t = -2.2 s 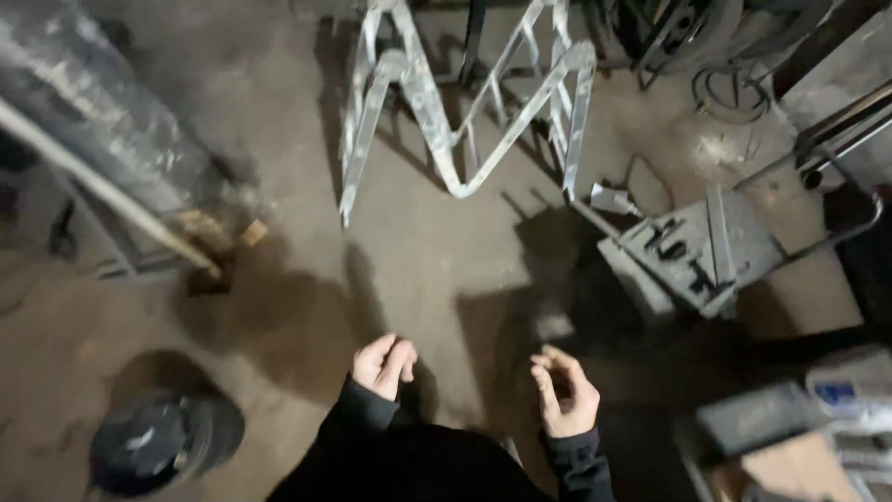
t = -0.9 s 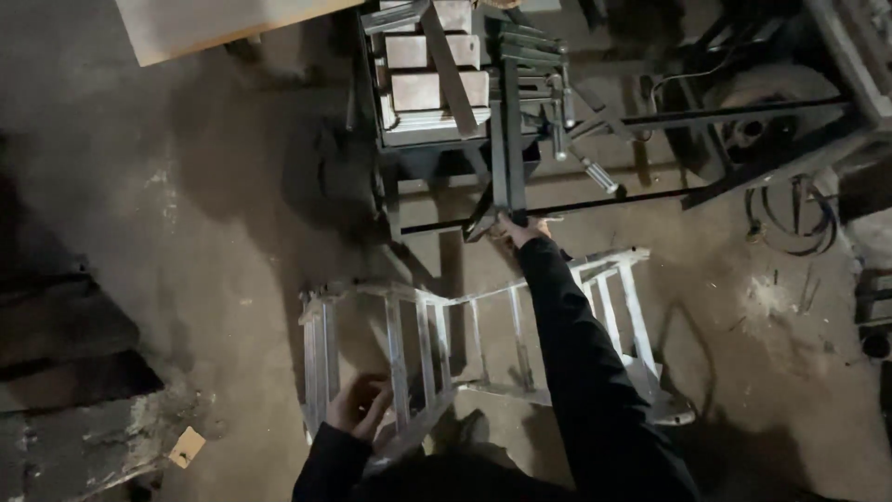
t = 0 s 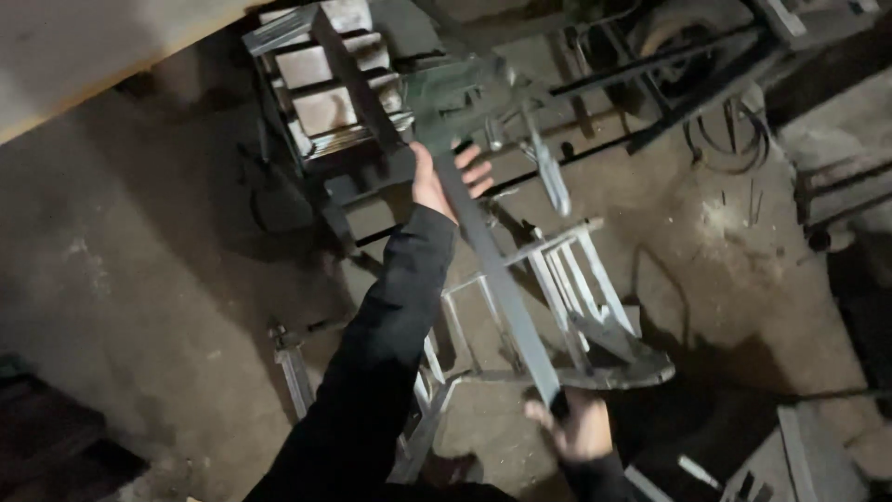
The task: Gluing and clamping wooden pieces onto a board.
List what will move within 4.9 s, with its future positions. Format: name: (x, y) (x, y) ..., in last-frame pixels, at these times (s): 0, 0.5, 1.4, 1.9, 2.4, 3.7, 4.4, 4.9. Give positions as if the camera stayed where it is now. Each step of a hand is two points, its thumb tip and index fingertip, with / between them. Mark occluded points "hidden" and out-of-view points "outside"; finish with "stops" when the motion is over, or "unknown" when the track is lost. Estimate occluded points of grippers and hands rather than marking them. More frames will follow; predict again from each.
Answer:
large green and steel F-clamp: (471, 209) (579, 436) outside outside outside hidden hidden outside
left hand: (419, 150)/(460, 156) (576, 385)/(605, 418) outside outside outside unknown
right hand: (527, 407)/(558, 403) outside unknown

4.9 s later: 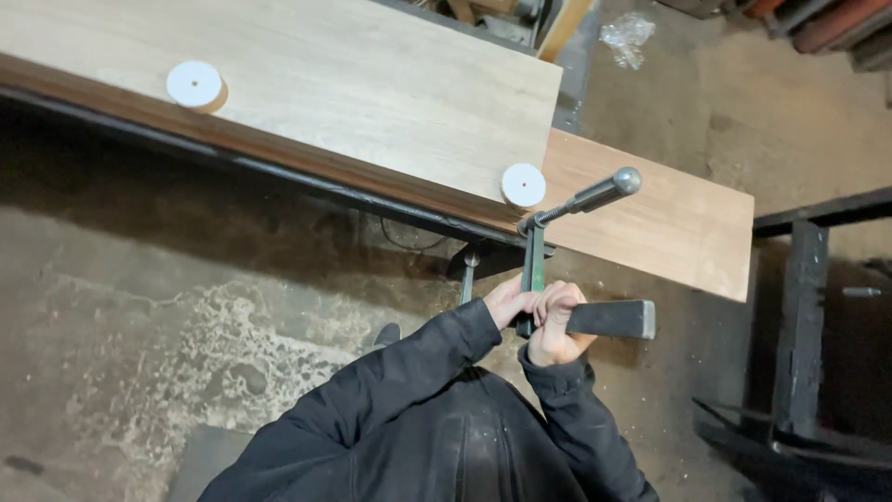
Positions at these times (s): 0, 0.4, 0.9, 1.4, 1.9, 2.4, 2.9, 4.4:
large green and steel F-clamp: (538, 279) (544, 255) (544, 245) (542, 243) (541, 245) (542, 242) (541, 242) (546, 187)
left hand: (536, 296)/(540, 292) (539, 278)/(555, 258) (542, 265)/(553, 260) (543, 260)/(555, 253) (543, 262)/(555, 252) (546, 254)/(554, 249) (544, 245)/(550, 247) (541, 224)/(530, 217)
right hand: (566, 302)/(549, 317) (565, 279)/(550, 283) (560, 250)/(548, 260) (559, 244)/(546, 253) (560, 240)/(547, 251) (575, 236)/(559, 249) (605, 230)/(580, 244) (587, 124)/(605, 90)

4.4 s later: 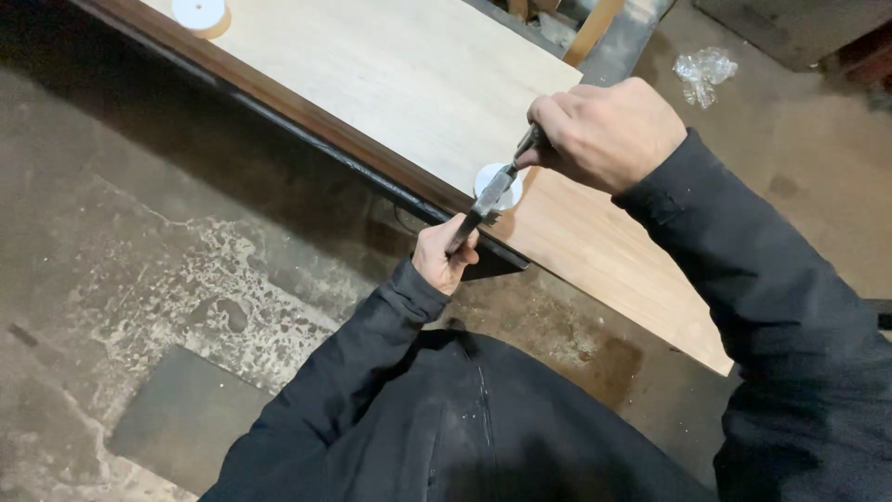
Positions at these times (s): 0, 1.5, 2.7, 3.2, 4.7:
large green and steel F-clamp: (484, 206) (488, 201) (491, 193) (495, 198) (506, 203)
left hand: (483, 243)/(474, 234) (481, 231)/(468, 234) (477, 229)/(475, 229) (486, 234)/(473, 234) (496, 238)/(493, 237)
right hand: (525, 149)/(550, 116) (530, 152)/(585, 124) (536, 144)/(586, 111) (536, 158)/(538, 125) (522, 227)/(541, 224)

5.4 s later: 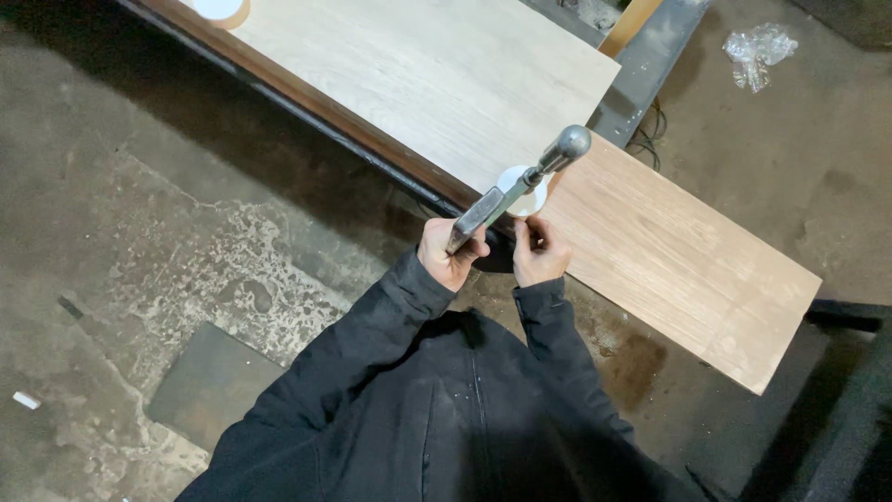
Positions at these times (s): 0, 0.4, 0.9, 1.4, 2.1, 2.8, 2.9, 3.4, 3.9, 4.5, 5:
left hand: (492, 239)/(481, 239) (494, 248)/(479, 247) (491, 247)/(480, 246) (488, 246)/(474, 245) (490, 240)/(489, 226) (491, 225)/(489, 222) (491, 224)/(489, 217) (490, 222)/(485, 221) (486, 221)/(478, 225) (485, 226)/(477, 229) (489, 228)/(482, 226)
right hand: (523, 219)/(529, 221) (521, 223)/(525, 224) (521, 222)/(527, 226) (539, 211)/(554, 205) (548, 163)/(555, 111) (550, 146)/(553, 139) (550, 142)/(551, 137) (529, 120)/(542, 134) (540, 100)/(547, 124) (542, 95)/(546, 140) (521, 114)/(525, 152)

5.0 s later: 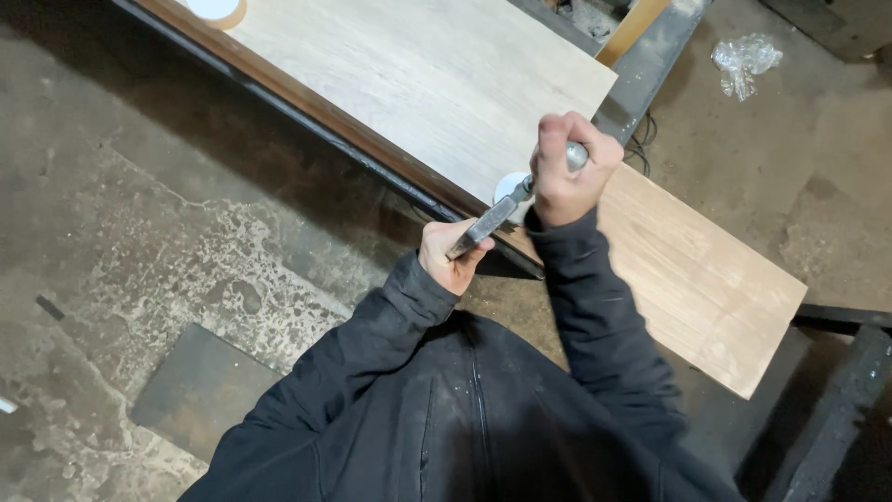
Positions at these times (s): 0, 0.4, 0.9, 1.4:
right hand: (532, 124)/(533, 161) (528, 176)/(551, 178) (551, 122)/(555, 156) (545, 116)/(540, 155)

